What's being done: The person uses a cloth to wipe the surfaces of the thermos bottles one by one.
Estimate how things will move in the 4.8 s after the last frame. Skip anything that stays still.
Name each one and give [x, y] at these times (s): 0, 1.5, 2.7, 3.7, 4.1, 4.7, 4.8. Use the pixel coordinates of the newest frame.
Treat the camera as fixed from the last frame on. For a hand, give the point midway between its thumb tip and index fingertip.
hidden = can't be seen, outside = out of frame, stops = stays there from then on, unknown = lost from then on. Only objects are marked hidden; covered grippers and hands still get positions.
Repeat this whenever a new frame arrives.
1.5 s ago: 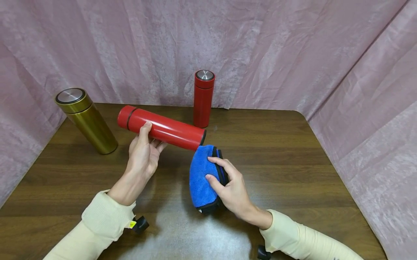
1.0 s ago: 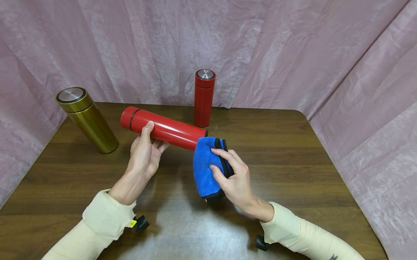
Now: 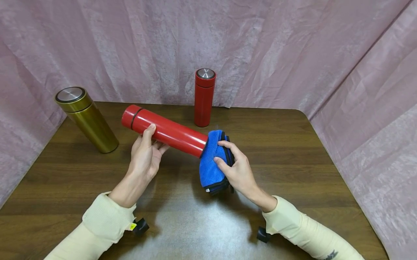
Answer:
red thermos bottle: [165, 131] [154, 139] [86, 151] [66, 150] [59, 150] stops
blue cloth with black trim: [214, 162] [205, 186] [234, 168] [248, 164] [251, 163] [257, 155] [257, 155]
left hand: [154, 123] [141, 131] [82, 143] unknown
right hand: [213, 151] [200, 176] [232, 155] [247, 153] [250, 151] [257, 144] [259, 143]

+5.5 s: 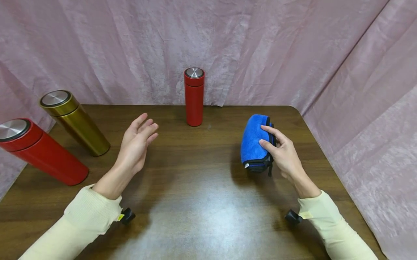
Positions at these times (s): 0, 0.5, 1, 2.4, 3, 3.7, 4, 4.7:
red thermos bottle: [194, 98] [194, 98] [194, 98] [186, 105] [168, 122] [178, 155] [186, 160] [184, 158]
blue cloth with black trim: [256, 142] [257, 142] [255, 143] [256, 144] [253, 145] [250, 147] [251, 149] [242, 154]
left hand: [148, 118] [175, 100] [186, 95] [185, 101] [166, 118] [178, 151] [184, 159] [183, 157]
right hand: [258, 133] [259, 131] [258, 131] [257, 133] [253, 134] [250, 138] [251, 139] [240, 141]

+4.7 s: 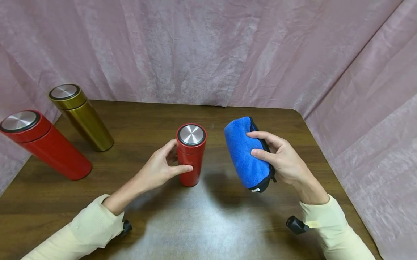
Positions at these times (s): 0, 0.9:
blue cloth with black trim: [248, 154] [227, 147]
right hand: [246, 142] [219, 133]

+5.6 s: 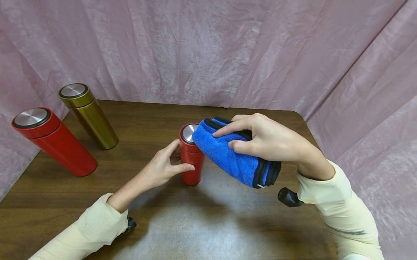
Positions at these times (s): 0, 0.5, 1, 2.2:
blue cloth with black trim: [235, 152] [226, 150] [218, 144] [221, 113]
right hand: [221, 141] [210, 139] [206, 130] [217, 99]

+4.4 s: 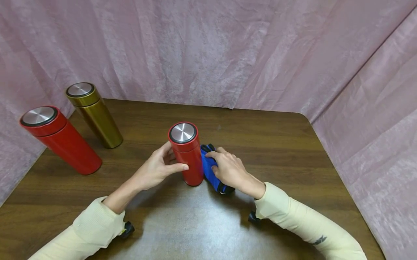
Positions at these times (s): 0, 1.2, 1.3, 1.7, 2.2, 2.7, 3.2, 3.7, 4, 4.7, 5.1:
red thermos bottle: [188, 155] [191, 156] [191, 157] [190, 156] [188, 154] [186, 149] [187, 145] [189, 145] [190, 146] [184, 143] [186, 143]
blue cloth with black trim: [214, 170] [221, 143] [221, 137] [213, 144] [212, 161] [214, 173] [223, 152] [212, 123] [206, 124] [205, 162] [214, 182]
left hand: [187, 153] [189, 153] [189, 153] [189, 153] [186, 151] [185, 144] [185, 138] [187, 138] [189, 139] [183, 137] [184, 136]
right hand: [207, 161] [215, 128] [217, 123] [211, 132] [208, 151] [209, 161] [220, 141] [213, 119] [205, 122] [202, 160] [209, 179]

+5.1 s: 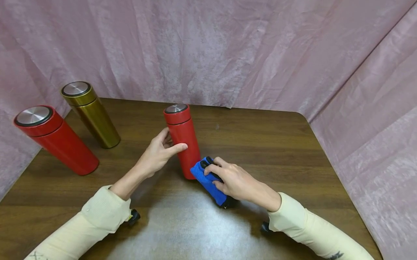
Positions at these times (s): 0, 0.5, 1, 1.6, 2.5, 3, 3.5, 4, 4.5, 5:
blue cloth with black trim: [212, 182] [222, 187] [221, 159] [212, 127] [211, 175] [220, 190] [206, 186] [197, 180] [200, 190] [206, 198]
right hand: [207, 179] [210, 180] [209, 150] [210, 121] [206, 170] [211, 182] [198, 178] [190, 167] [194, 175] [197, 181]

